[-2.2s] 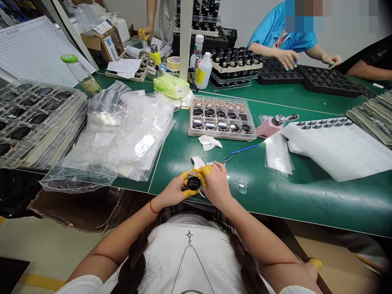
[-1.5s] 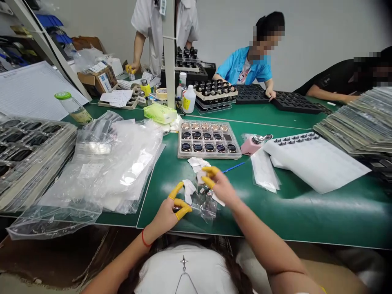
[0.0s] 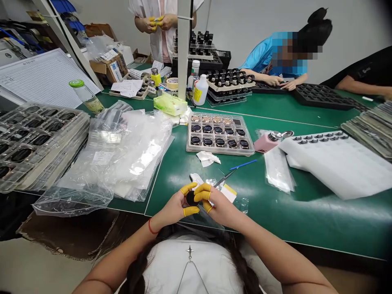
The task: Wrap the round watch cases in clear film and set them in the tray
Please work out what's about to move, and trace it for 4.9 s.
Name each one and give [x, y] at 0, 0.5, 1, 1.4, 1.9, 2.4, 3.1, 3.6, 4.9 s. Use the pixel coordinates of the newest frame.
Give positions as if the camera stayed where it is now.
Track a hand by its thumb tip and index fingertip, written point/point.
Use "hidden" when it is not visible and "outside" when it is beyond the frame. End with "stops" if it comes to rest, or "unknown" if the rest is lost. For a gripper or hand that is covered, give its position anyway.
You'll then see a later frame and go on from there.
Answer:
round black watch case: [191, 198] [188, 208] [180, 204] [183, 201] [181, 201] [183, 200] [190, 206] [191, 206] [192, 203]
crumpled white wiping cloth: [196, 179] [196, 179] [189, 191] [181, 206] [199, 185] stops
clear film sheet: [208, 211] [208, 211] [208, 211] [208, 211] [205, 206] [202, 206] [197, 207] [197, 207] [209, 204]
left hand: [199, 210]/[198, 184] [195, 219]/[194, 198] [188, 214]/[186, 196] [190, 212]/[188, 194] [188, 207]/[183, 193] [189, 208]/[186, 192] [197, 216]/[196, 197] stops
right hand: [201, 201]/[192, 203] [210, 199]/[208, 200] [190, 195]/[185, 194] [187, 207]/[179, 208] [205, 186]/[202, 182] [204, 197]/[206, 199] [196, 200]/[196, 200] [196, 200]/[197, 201] [215, 196]/[216, 189]

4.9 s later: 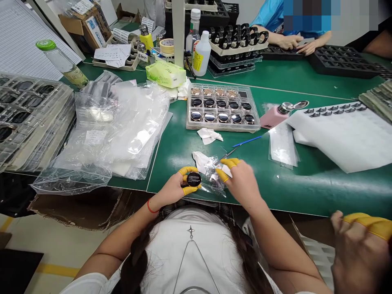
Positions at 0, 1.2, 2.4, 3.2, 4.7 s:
round black watch case: [194, 179] [193, 182] [193, 181] [194, 179] [240, 85]
white and yellow scraper card: [225, 171] [197, 179] [196, 183] [226, 170] [232, 172]
clear film sheet: [210, 180] [207, 178] [209, 175] [214, 183] [217, 173]
left hand: [200, 188]/[198, 172] [200, 192]/[200, 176] [199, 191]/[200, 176] [200, 190]/[198, 173] [190, 172]/[192, 164]
right hand: [217, 171]/[218, 165] [209, 180]/[197, 178] [201, 187]/[196, 185] [230, 170]/[230, 161] [233, 92]/[233, 91]

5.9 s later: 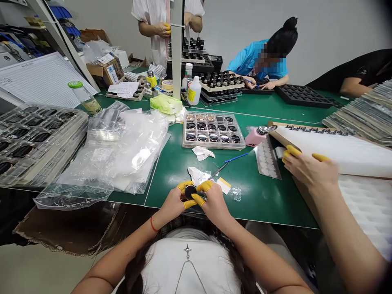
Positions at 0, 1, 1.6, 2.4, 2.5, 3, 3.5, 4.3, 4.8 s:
round black watch case: [190, 193] [187, 191] [180, 185] [181, 190] [180, 190] [182, 190] [180, 189] [184, 191] [186, 189]
crumpled white wiping cloth: [197, 175] [197, 175] [194, 175] [178, 194] [179, 188] [181, 183] [198, 168] stops
clear film sheet: [208, 183] [208, 183] [208, 183] [208, 183] [208, 183] [208, 183] [199, 195] [198, 195] [201, 189]
left hand: [197, 203]/[194, 185] [191, 201]/[192, 190] [186, 196]/[184, 182] [188, 199]/[190, 188] [188, 197]/[190, 189] [189, 199]/[188, 185] [185, 199]/[181, 185] [187, 202]/[186, 188] [191, 201]/[189, 186]
right hand: [195, 194]/[196, 193] [188, 197]/[190, 197] [195, 176]/[196, 176] [184, 196]/[177, 196] [183, 191]/[178, 191] [186, 188]/[183, 187] [202, 180]/[198, 178] [191, 190]/[190, 191] [199, 177]/[199, 178]

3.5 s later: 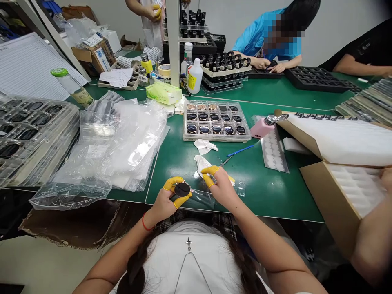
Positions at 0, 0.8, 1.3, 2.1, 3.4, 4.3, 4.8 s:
round black watch case: [182, 189] [186, 191] [189, 188] stops
white and yellow scraper card: [230, 180] [230, 180] [230, 180] [230, 180] [222, 178] [191, 177] [189, 199]
clear film sheet: [202, 194] [201, 195] [205, 189] [195, 193] [207, 187] [203, 188] [208, 184]
left hand: [188, 197]/[183, 182] [189, 200]/[188, 185] [193, 199]/[191, 182] stops
right hand: [205, 176]/[201, 173] [193, 187]/[193, 188] [203, 174]/[202, 175] [194, 185]/[194, 188] [216, 179]/[218, 173] [196, 180]/[192, 179] [198, 198]/[192, 199]

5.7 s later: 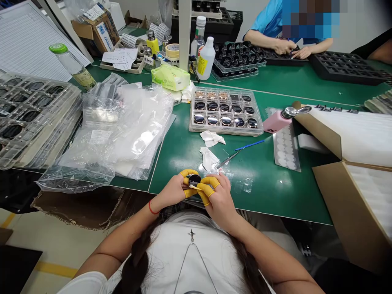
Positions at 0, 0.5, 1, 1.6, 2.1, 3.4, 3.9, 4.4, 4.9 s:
round black watch case: [194, 180] [193, 181] [192, 180] [194, 179] [226, 119] [238, 93] stops
round black watch case: [224, 96] [224, 96] [224, 96] [224, 96] [224, 96] [191, 171] [192, 176] stops
crumpled white wiping cloth: [209, 158] [209, 158] [209, 158] [209, 158] [209, 158] [209, 158] [209, 158] [206, 157] [192, 166]
white and yellow scraper card: [195, 186] [198, 169] [192, 185] [232, 171] [236, 171] stops
clear film sheet: [214, 176] [209, 180] [215, 176] [218, 186] [223, 182] stops
left hand: [200, 191]/[198, 177] [200, 192]/[199, 175] [201, 191]/[199, 175] [201, 191]/[198, 175] [194, 178]/[192, 163] [198, 180]/[198, 164] [201, 186]/[199, 168] [201, 185]/[196, 171] [200, 185]/[197, 172]
right hand: [202, 190]/[196, 188] [203, 173]/[197, 172] [204, 186]/[192, 186] [237, 169]/[236, 164] [226, 119]/[225, 114] [200, 176]/[191, 177] [201, 179]/[198, 182] [210, 157]/[209, 157] [195, 173]/[189, 173]

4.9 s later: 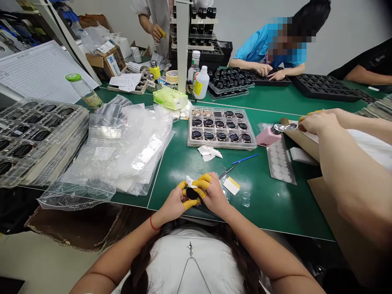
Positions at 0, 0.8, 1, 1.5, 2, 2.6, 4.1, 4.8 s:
round black watch case: [192, 193] [175, 177] [161, 170] [174, 177] [177, 187] [180, 186] [193, 195] [193, 196]
crumpled white wiping cloth: [190, 181] [202, 176] stops
clear film sheet: [210, 204] [203, 196] [205, 182] [195, 195] [195, 201] [199, 197] [201, 202] [201, 202]
left hand: [198, 201]/[195, 187] [182, 187]/[173, 170] [172, 176]/[164, 166] [181, 184]/[174, 171] [185, 199]/[179, 180] [188, 194]/[184, 181] [199, 206]/[198, 189] [200, 206]/[198, 189]
right hand: [193, 189]/[188, 188] [204, 185]/[202, 182] [223, 174]/[219, 173] [209, 226]/[203, 228] [203, 193]/[198, 184] [208, 191]/[208, 193] [196, 189]/[196, 193] [198, 190]/[196, 192]

